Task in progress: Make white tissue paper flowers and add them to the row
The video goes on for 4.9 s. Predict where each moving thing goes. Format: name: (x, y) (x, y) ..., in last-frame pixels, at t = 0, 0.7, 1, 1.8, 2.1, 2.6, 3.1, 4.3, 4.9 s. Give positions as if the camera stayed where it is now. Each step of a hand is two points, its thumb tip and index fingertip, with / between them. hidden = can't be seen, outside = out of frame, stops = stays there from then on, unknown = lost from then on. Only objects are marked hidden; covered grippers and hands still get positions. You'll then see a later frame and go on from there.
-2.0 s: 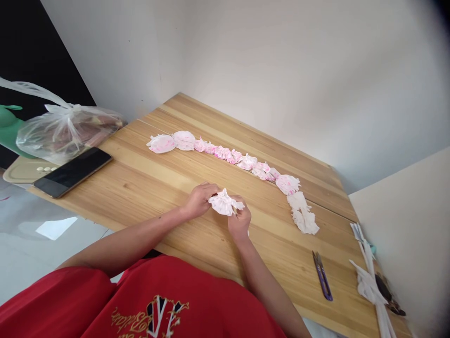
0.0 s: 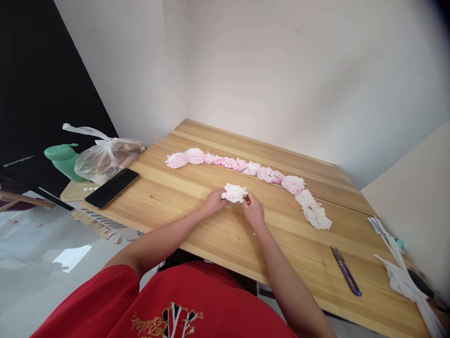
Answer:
small bent white paper strip: (254, 232) hidden hidden (259, 237) (256, 238) (263, 236) (265, 235) hidden (288, 234)
left hand: (226, 202)/(232, 197) (227, 204)/(231, 199) (227, 203)/(231, 199) (228, 202)/(224, 205) (227, 203)/(225, 205) stops
right hand: (241, 197)/(239, 197) (254, 235)/(248, 233) (254, 237)/(248, 235) (260, 245)/(257, 237) (256, 244)/(256, 246) (266, 240)/(265, 245) (271, 237)/(269, 236) unknown

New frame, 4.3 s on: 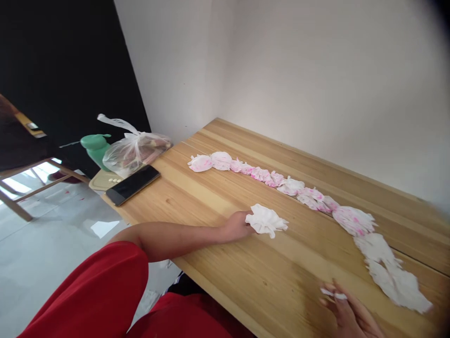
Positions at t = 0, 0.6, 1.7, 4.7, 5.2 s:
white tissue paper flower: (266, 221) (261, 221) (274, 229) (267, 227) (271, 233)
small bent white paper strip: hidden (345, 304) (354, 313) stops
left hand: (257, 228)/(259, 229) (256, 229)/(255, 230) (266, 237)/(256, 240) unknown

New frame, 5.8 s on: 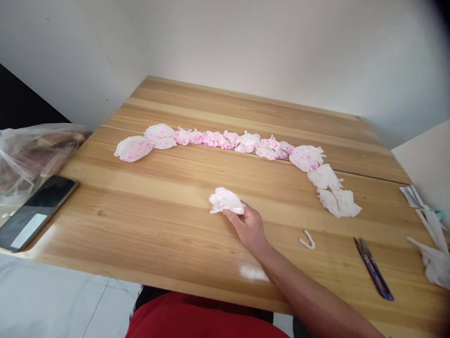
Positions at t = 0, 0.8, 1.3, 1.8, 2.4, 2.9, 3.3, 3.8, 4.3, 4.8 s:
white tissue paper flower: (226, 201) (226, 201) (229, 205) (230, 216) (227, 217) (227, 214) (237, 202) (227, 202) stops
right hand: (226, 209)/(224, 208) (225, 216)/(225, 208) (232, 211)/(236, 216) (232, 216)/(232, 217) (231, 217)/(230, 213) (233, 214)/(231, 209) (244, 207)/(240, 202) (239, 207)/(233, 195) stops

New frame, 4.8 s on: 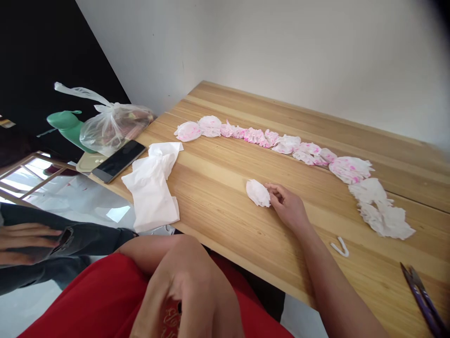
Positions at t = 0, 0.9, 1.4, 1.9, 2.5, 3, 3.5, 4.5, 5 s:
white tissue paper flower: (258, 193) (258, 193) (257, 193) (259, 194) (262, 194) (258, 190) (282, 160) (277, 161) (262, 175)
white tissue sheets: (153, 187) (165, 173) (189, 180) (206, 199) (224, 191) (225, 190) (250, 210) (256, 214) (256, 214)
left hand: outside (174, 176)/(176, 155) (191, 173)/(197, 175) (214, 194)/(212, 201) (225, 203)/(240, 182) (227, 194)/(243, 181) (260, 215)/(264, 218) (264, 196)/(263, 191) (266, 188)/(258, 188)
right hand: (270, 195)/(264, 187) (270, 195)/(264, 187) (271, 195)/(264, 187) (278, 192)/(270, 182) (273, 190)/(268, 193) (271, 194)/(269, 196) (282, 176)/(281, 180) (272, 173)/(273, 176) (264, 179)/(262, 183)

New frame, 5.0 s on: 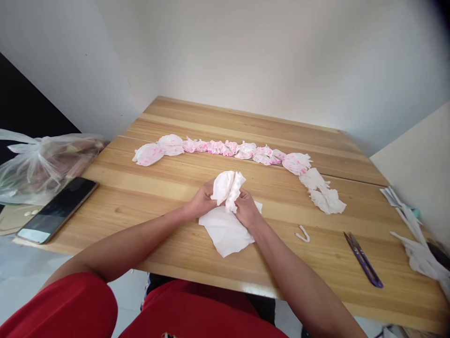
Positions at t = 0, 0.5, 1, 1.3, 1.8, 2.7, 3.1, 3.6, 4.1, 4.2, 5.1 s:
white tissue paper flower: (228, 189) (228, 192) (227, 190) (224, 177) (226, 185) (204, 175) (189, 179) (190, 181) (209, 189) (213, 186) (219, 185)
white tissue sheets: (229, 228) (229, 228) (229, 228) (229, 228) (229, 228) (229, 228) (230, 212) (236, 216) (238, 221) stops
left hand: (232, 202)/(227, 201) (232, 204)/(225, 203) (231, 199)/(224, 200) (223, 186)/(220, 188) (220, 187)/(218, 191) (211, 176)/(212, 162) (193, 181)/(197, 174) (194, 181)/(198, 175) (213, 191)/(216, 167) (217, 191)/(218, 164) (217, 185)/(220, 170)
right hand: (230, 193)/(230, 196) (226, 197)/(227, 199) (224, 196)/(227, 198) (234, 188)/(233, 183) (241, 187)/(236, 178) (242, 197)/(234, 179) (235, 214)/(227, 208) (226, 235)/(229, 213) (240, 201)/(233, 198) (237, 201)/(231, 194) (232, 190)/(227, 186)

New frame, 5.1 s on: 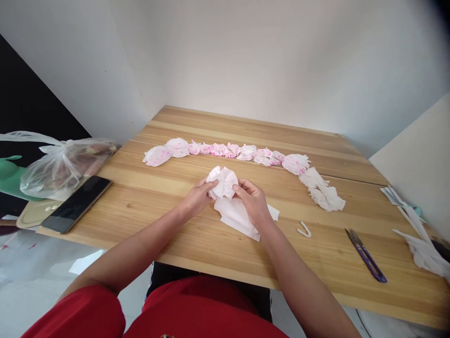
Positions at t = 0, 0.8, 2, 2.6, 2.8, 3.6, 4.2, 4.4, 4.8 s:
left hand: (220, 181)/(223, 168) (218, 177)/(221, 166) (228, 195)/(225, 169) (226, 191)/(225, 169) (225, 189)/(226, 171) (218, 180)/(224, 170) (215, 174)/(222, 169) (227, 190)/(225, 173) (219, 181)/(223, 183)
right hand: (234, 185)/(229, 182) (241, 181)/(239, 176) (229, 190)/(226, 193) (231, 190)/(226, 192) (229, 191)/(224, 193) (224, 195)/(227, 186) (232, 186)/(231, 194) (226, 193)/(224, 198) (229, 189)/(228, 197)

